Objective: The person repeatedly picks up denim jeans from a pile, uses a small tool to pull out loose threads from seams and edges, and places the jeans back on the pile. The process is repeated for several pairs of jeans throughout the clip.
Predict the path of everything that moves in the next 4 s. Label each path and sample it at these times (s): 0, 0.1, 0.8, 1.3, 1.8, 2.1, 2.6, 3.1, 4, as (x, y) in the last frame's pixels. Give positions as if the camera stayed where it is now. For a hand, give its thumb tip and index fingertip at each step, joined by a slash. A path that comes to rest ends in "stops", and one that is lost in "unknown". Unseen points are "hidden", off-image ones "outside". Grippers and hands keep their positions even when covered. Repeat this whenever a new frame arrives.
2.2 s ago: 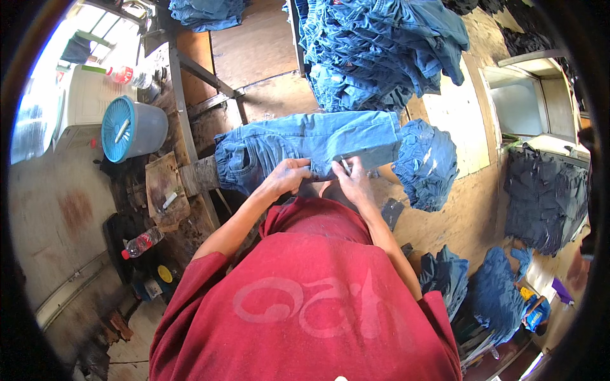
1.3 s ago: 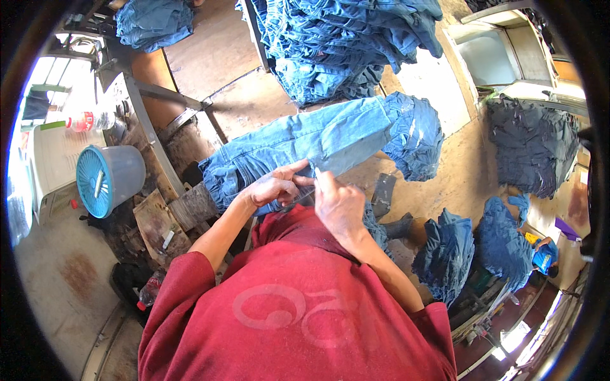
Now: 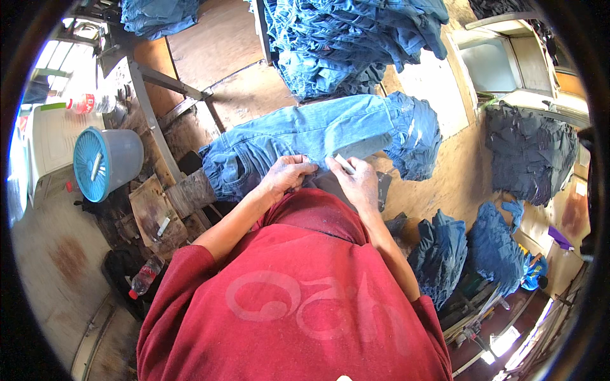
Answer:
small white thread tool: (343, 163) (337, 161) (337, 161) (336, 160) (337, 159) (339, 156) (369, 134) (393, 130) (307, 148)
left hand: (315, 166)/(309, 171) (314, 166)/(309, 172) (311, 166)/(307, 172) (312, 167)/(308, 172) (308, 169)/(304, 173) (310, 166)/(308, 169) (297, 161)/(301, 130) (291, 149)/(288, 116) (291, 127)/(286, 126)
right hand: (330, 162)/(342, 173) (323, 161)/(334, 174) (327, 157)/(333, 172) (326, 157)/(331, 171) (327, 156)/(333, 169) (328, 152)/(334, 165) (363, 135)/(362, 140) (384, 129)/(391, 130) (306, 147)/(304, 147)

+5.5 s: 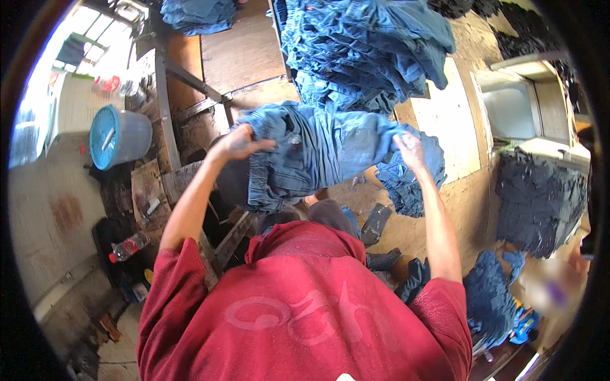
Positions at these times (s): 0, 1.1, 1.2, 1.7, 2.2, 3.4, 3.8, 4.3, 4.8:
blue denim jeans: (319, 150) (308, 149) (293, 151) (283, 163) (283, 165) (269, 164) (268, 159) (268, 160) (270, 166)
small white thread tool: (400, 139) hidden hidden hidden hidden (365, 171) (302, 163) (288, 144) (293, 177)
left hand: (272, 145)/(275, 130) (217, 123)/(234, 112) (193, 135)/(219, 124) (236, 213)/(240, 197) (223, 213)/(224, 195) (303, 120)/(286, 127) (312, 120)/(295, 122) (314, 113)/(293, 123) (313, 111)/(294, 120)
right hand: (395, 138)/(396, 138) (276, 189)/(277, 183) (241, 195)/(242, 187) (366, 146)/(388, 150) (386, 124)/(391, 131) (350, 165)/(362, 170) (300, 168)/(304, 162) (289, 148)/(288, 142) (293, 180)/(293, 170)

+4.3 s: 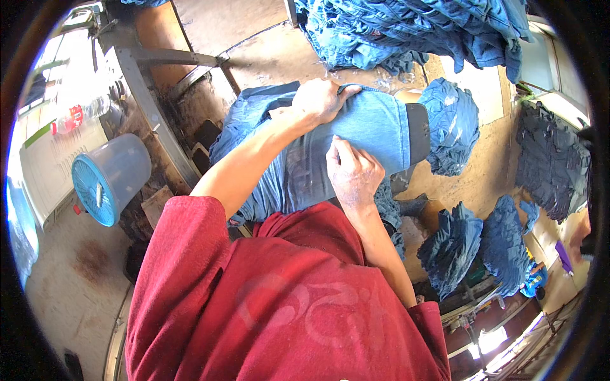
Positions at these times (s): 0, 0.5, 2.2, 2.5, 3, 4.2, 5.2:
blue denim jeans: (307, 154) (309, 159) (313, 155) (315, 156) (314, 154) (315, 154) (319, 152)
small white thread tool: (336, 141) (346, 181) (342, 161) (342, 162) (344, 164) (351, 171) (380, 166)
left hand: (361, 92)/(329, 100) (359, 88)/(329, 95) (358, 89)/(329, 94) (357, 89)/(329, 92) (357, 88)/(329, 92) (358, 89)/(330, 90) (341, 92)/(323, 83)
right hand: (338, 146)/(336, 140) (346, 183)/(346, 174) (344, 170)/(344, 162) (346, 172)/(344, 166) (347, 173)/(346, 167) (351, 176)/(351, 172) (366, 166)/(379, 153)

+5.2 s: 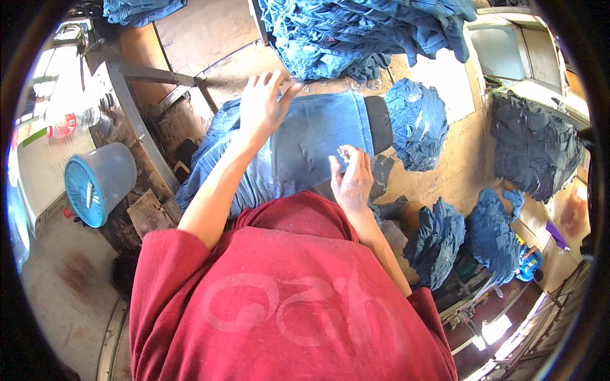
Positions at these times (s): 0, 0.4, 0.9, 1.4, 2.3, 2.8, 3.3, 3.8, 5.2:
blue denim jeans: (286, 148) (279, 149) (278, 155) (251, 158) (264, 162) (268, 162) (273, 164) stops
small white thread tool: (343, 154) (322, 166) (342, 159) (345, 139) (344, 153) (343, 161) (393, 147) (347, 164) (325, 190)
left hand: (302, 92)/(286, 87) (289, 167)/(289, 158) (290, 170)/(286, 169) (293, 165)/(291, 163) (312, 162)/(311, 167) (317, 168)/(316, 175) (302, 178)/(302, 182) (307, 180)/(302, 187) (293, 207)/(299, 151)
right hand: (331, 157)/(341, 143) (316, 154)/(321, 150) (334, 153)/(341, 153) (324, 136)/(325, 139) (328, 151)/(340, 161) (330, 158)/(345, 168) (378, 138)/(381, 157) (331, 163)/(343, 173) (320, 195)/(328, 196)

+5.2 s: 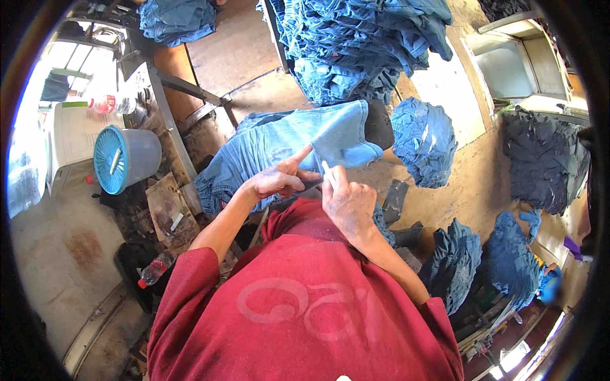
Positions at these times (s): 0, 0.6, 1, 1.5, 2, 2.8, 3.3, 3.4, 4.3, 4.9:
blue denim jeans: (284, 148) (283, 144) (282, 149) (278, 150) (269, 158) (275, 142) (272, 158) (275, 157) (374, 134) (533, 56)
small white thread tool: (328, 172) (320, 186) (350, 154) (354, 144) (366, 135) (182, 218) (225, 155) hidden hidden (574, 184)
left hand: (299, 190)/(307, 145) (301, 183)/(307, 138) (304, 189)/(308, 147) (308, 189)/(308, 149) (322, 184)/(324, 146) (333, 179)/(333, 172) (219, 177)/(199, 171) (215, 162)/(200, 161) (347, 117)/(331, 99) unknown
right hand: (324, 178)/(331, 178) (318, 186)/(321, 185) (342, 156)/(349, 160) (348, 150)/(354, 152) (363, 133)/(369, 136) (190, 212)/(182, 209) (228, 165)/(226, 157) (297, 141)/(310, 137) (460, 129)/(462, 130) (579, 175)/(573, 168)

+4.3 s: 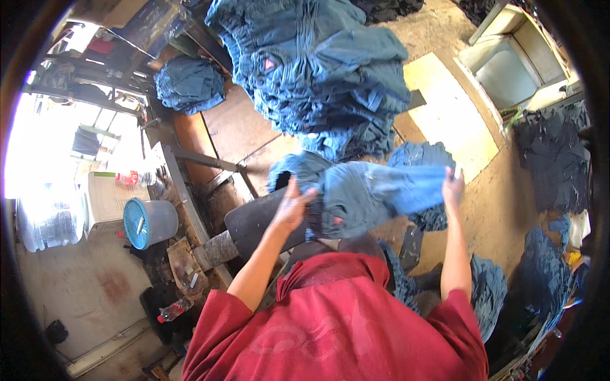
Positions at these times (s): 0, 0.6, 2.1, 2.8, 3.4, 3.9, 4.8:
blue denim jeans: (353, 195) (488, 54) hidden hidden hidden hidden hidden
blue denim jeans: (319, 62) (319, 62) (319, 62) (379, 165) (294, 210) (281, 213) (281, 218)
small white thread tool: hidden (584, 182) (424, 209) (360, 197) (283, 265) (308, 233) (349, 178)
left hand: (315, 188)/(305, 170) outside (288, 14)/(278, 3) (340, 134)/(353, 137) (229, 217)/(242, 215) (225, 220)/(228, 227) (270, 191)/(272, 188)
right hand: (449, 166)/(453, 166) (586, 169)/(580, 162) (422, 216)/(426, 211) (358, 203)/(364, 197) (273, 275)/(284, 267) (336, 175)/(344, 170) (338, 181)/(351, 183)

